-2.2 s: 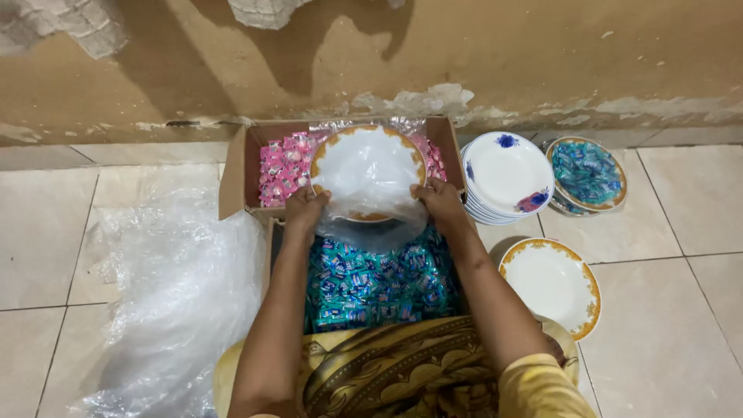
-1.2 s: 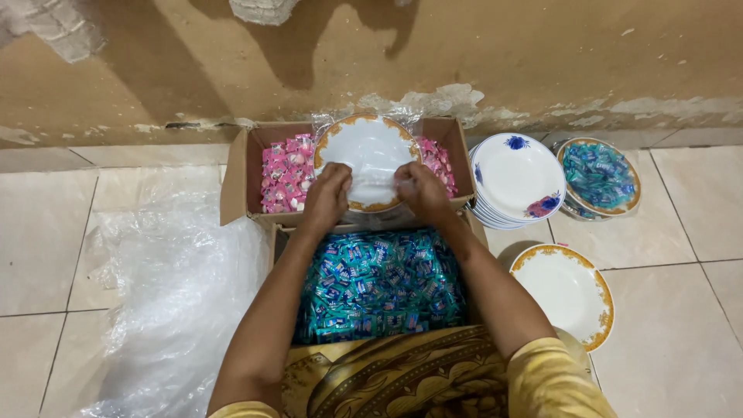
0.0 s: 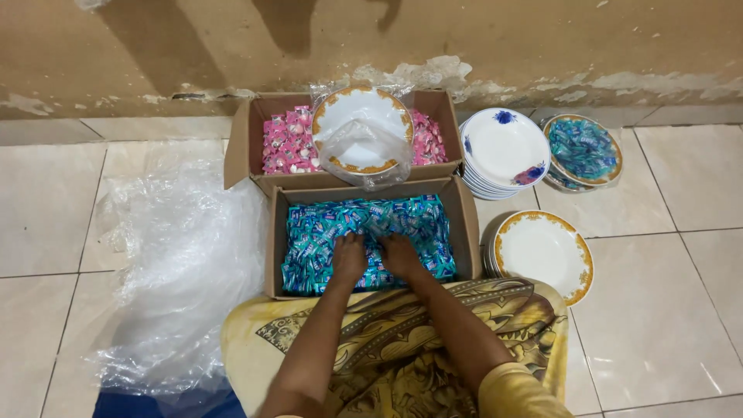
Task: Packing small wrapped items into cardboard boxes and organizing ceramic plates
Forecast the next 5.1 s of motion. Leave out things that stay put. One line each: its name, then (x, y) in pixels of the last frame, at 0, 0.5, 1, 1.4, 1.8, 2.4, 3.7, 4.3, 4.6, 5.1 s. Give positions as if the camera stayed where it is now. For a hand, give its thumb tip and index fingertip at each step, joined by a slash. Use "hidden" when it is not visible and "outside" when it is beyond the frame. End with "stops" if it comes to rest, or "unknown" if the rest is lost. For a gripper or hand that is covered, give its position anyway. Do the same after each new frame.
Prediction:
handful of teal wrapped candies: hidden (337, 234) (345, 235) (344, 232) (342, 229) (340, 225) (360, 141) stops
left hand: (362, 251)/(362, 239) (346, 232)/(346, 223) (332, 222)/(345, 219) (347, 220)/(342, 217) (361, 242)/(349, 235) (355, 222)/(348, 215) (334, 123)/(340, 125) (356, 236)/(352, 220) (350, 219)/(345, 215) (362, 238)/(359, 225)
right hand: (380, 250)/(377, 241) (382, 236)/(383, 226) (415, 205)/(393, 208) (410, 197)/(404, 210) (384, 227)/(388, 220) (392, 212)/(393, 211) (390, 114)/(390, 129) (384, 237)/(383, 222) (390, 218)/(384, 213) (412, 203)/(400, 195)

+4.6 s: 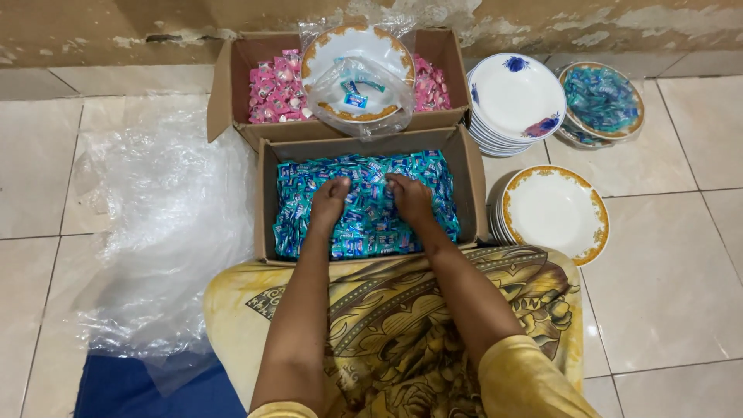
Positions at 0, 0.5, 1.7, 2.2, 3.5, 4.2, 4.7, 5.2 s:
handful of teal wrapped candies: hidden (352, 200) hidden (327, 186) (350, 126) hidden hidden hidden
handful of teal wrapped candies: hidden (403, 176) hidden (404, 175) (394, 138) hidden hidden hidden
left hand: (348, 181)/(343, 178) (361, 203)/(359, 189) (352, 207)/(349, 202) (316, 171)/(331, 165) (342, 106)/(347, 112) (347, 186)/(347, 167) (353, 181)/(356, 177) (327, 181)/(325, 165)
right hand: (392, 181)/(385, 176) (415, 162)/(402, 154) (389, 193)/(394, 182) (431, 158)/(405, 145) (392, 120)/(388, 114) (396, 186)/(396, 171) (390, 175)/(386, 167) (415, 172)/(406, 160)

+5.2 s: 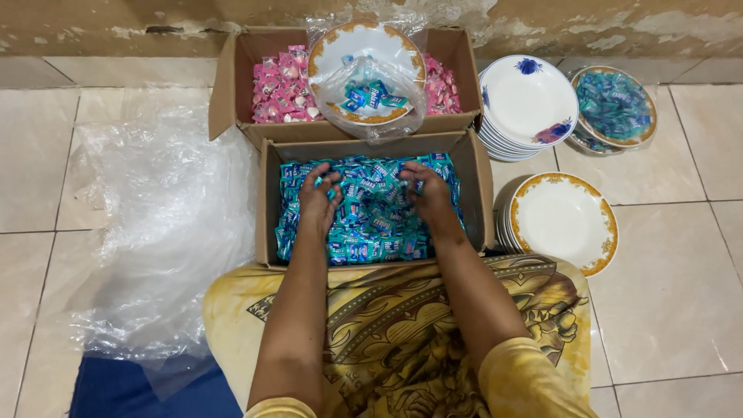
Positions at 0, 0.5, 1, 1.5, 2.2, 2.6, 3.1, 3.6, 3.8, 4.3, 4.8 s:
handful of teal wrapped candies: (327, 187) (333, 191) (332, 185) (352, 200) (359, 103) hidden hidden hidden hidden hidden hidden
handful of teal wrapped candies: (416, 185) (402, 184) (399, 175) (390, 145) (379, 104) hidden hidden hidden hidden hidden hidden
left hand: (328, 182)/(326, 166) (342, 194)/(340, 182) (308, 166)/(326, 155) (361, 203)/(357, 194) (354, 87)/(342, 74) (333, 172)/(342, 163) (345, 185)/(351, 177) (358, 198)/(360, 192) (350, 185)/(349, 175) (343, 181)/(343, 175) (345, 186)/(349, 194)
right hand: (417, 174)/(408, 161) (390, 184)/(394, 180) (431, 159)/(402, 147) (384, 192)/(378, 181) (386, 86)/(380, 90) (350, 120)/(346, 110) (367, 126)/(370, 132) (396, 193)/(388, 186) (396, 184)/(394, 166) (415, 153)/(411, 168) (390, 179)/(389, 175)

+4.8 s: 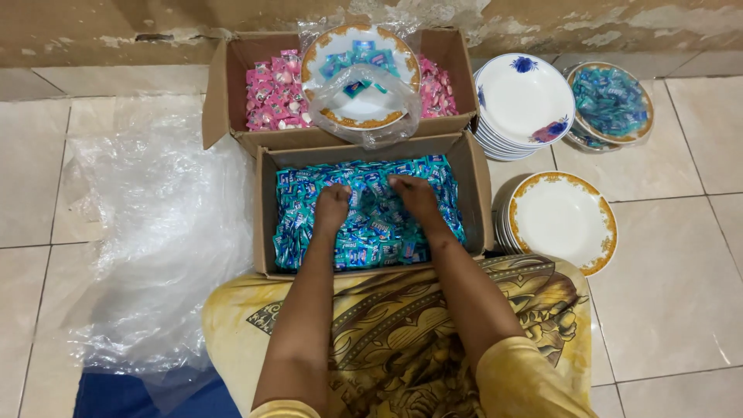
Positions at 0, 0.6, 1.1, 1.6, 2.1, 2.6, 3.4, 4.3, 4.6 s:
handful of teal wrapped candies: (330, 186) (330, 188) (334, 192) (338, 196) (347, 133) (350, 92) hidden hidden hidden
handful of teal wrapped candies: hidden (403, 174) (408, 186) (413, 196) (393, 134) (378, 91) hidden hidden hidden
left hand: (345, 186)/(349, 194) (325, 172)/(328, 162) (363, 208)/(351, 197) (333, 181)/(349, 174) (341, 117)/(353, 116) (324, 152)/(331, 146) (336, 195)/(332, 180) (361, 211)/(351, 197) (351, 209)/(347, 201)
right hand: (389, 178)/(388, 174) (436, 153)/(402, 146) (397, 200)/(396, 199) (405, 178)/(407, 179) (389, 117)/(388, 117) (405, 148)/(398, 140) (398, 188)/(393, 174) (397, 183)/(400, 175) (394, 189)/(399, 182)

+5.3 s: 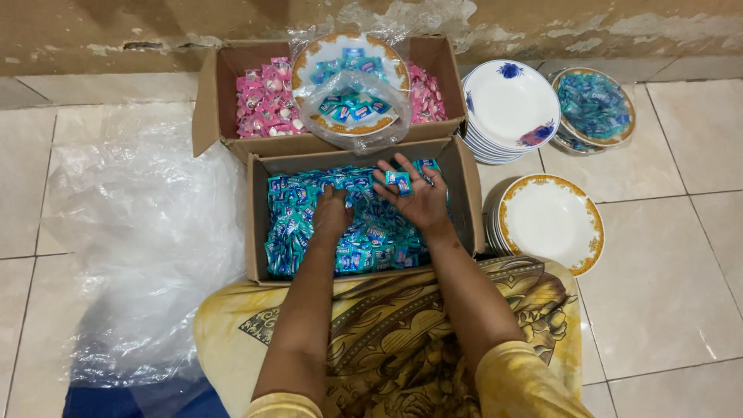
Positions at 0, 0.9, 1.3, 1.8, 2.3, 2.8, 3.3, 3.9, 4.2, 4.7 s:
handful of teal wrapped candies: (398, 182) (390, 191) (387, 195) (361, 108) (352, 112) hidden hidden hidden hidden hidden
left hand: (351, 209)/(348, 194) (350, 207)/(326, 210) (328, 192)/(335, 190) (336, 89)/(345, 85) (333, 194)/(339, 182) (335, 202)/(342, 198) (322, 185)/(328, 181) (321, 185)/(318, 168) (346, 215)/(328, 207) (332, 192)/(332, 189)
right hand: (424, 168)/(396, 155) (375, 194)/(377, 188) (378, 183)/(381, 183) (381, 92)/(376, 89) (384, 190)/(379, 179) (375, 198)/(374, 193) (386, 178)/(393, 181) (398, 179)/(392, 162) (375, 211)/(387, 203) (395, 175)/(381, 178)

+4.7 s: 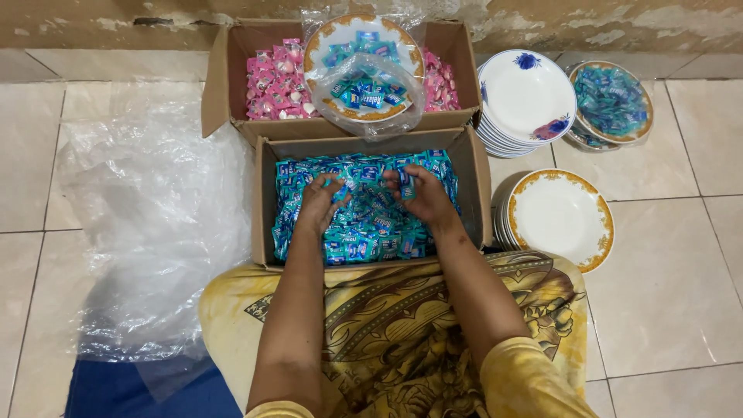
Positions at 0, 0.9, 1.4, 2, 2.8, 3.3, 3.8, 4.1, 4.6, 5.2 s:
left hand: (341, 181)/(341, 177) (350, 182)/(337, 177) (334, 180)/(333, 178) (319, 179)/(331, 177) (340, 181)/(346, 172) (334, 184)/(343, 176) (344, 195)/(352, 187) (329, 190)/(324, 176) (320, 181)/(325, 172) (310, 174)/(318, 169)
right hand: (406, 166)/(391, 169) (396, 171)/(399, 170) (404, 172)/(397, 167) (411, 160)/(392, 158) (354, 117)/(351, 112) (377, 119)/(366, 121) (384, 190)/(378, 180) (384, 179)/(385, 173) (392, 188)/(386, 176) (386, 189)/(383, 177)

